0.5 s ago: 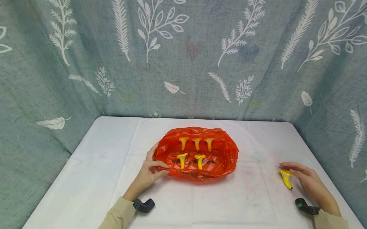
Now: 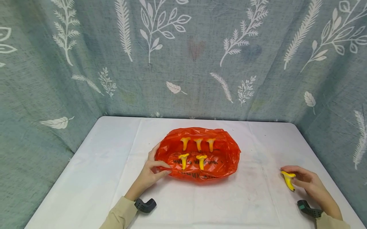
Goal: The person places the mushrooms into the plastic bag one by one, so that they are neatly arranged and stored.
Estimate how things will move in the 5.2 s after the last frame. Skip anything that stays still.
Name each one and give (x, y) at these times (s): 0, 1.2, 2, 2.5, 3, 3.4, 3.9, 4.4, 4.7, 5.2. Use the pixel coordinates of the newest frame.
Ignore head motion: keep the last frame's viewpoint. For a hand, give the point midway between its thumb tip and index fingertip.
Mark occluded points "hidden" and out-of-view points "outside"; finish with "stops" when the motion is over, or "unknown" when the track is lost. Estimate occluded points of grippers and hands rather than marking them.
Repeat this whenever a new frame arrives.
yellow chanterelle mushroom: (288, 179) (284, 180) (280, 178) (272, 176) (265, 175) (258, 172) (253, 167) (247, 161) (241, 158) (231, 154)
right hand: (277, 173) (274, 173) (270, 172) (264, 170) (256, 169) (249, 166) (245, 161) (239, 156) (234, 153) (223, 149)

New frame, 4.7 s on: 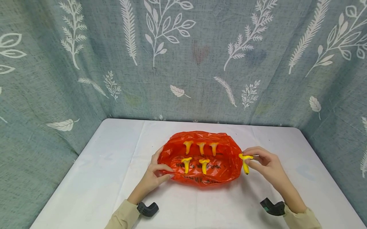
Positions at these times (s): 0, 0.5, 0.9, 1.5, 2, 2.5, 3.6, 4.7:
yellow chanterelle mushroom: (245, 163) (234, 159) (226, 157) (216, 160) (217, 165) stops
right hand: (237, 157) (226, 154) (218, 152) (208, 155) (208, 161) stops

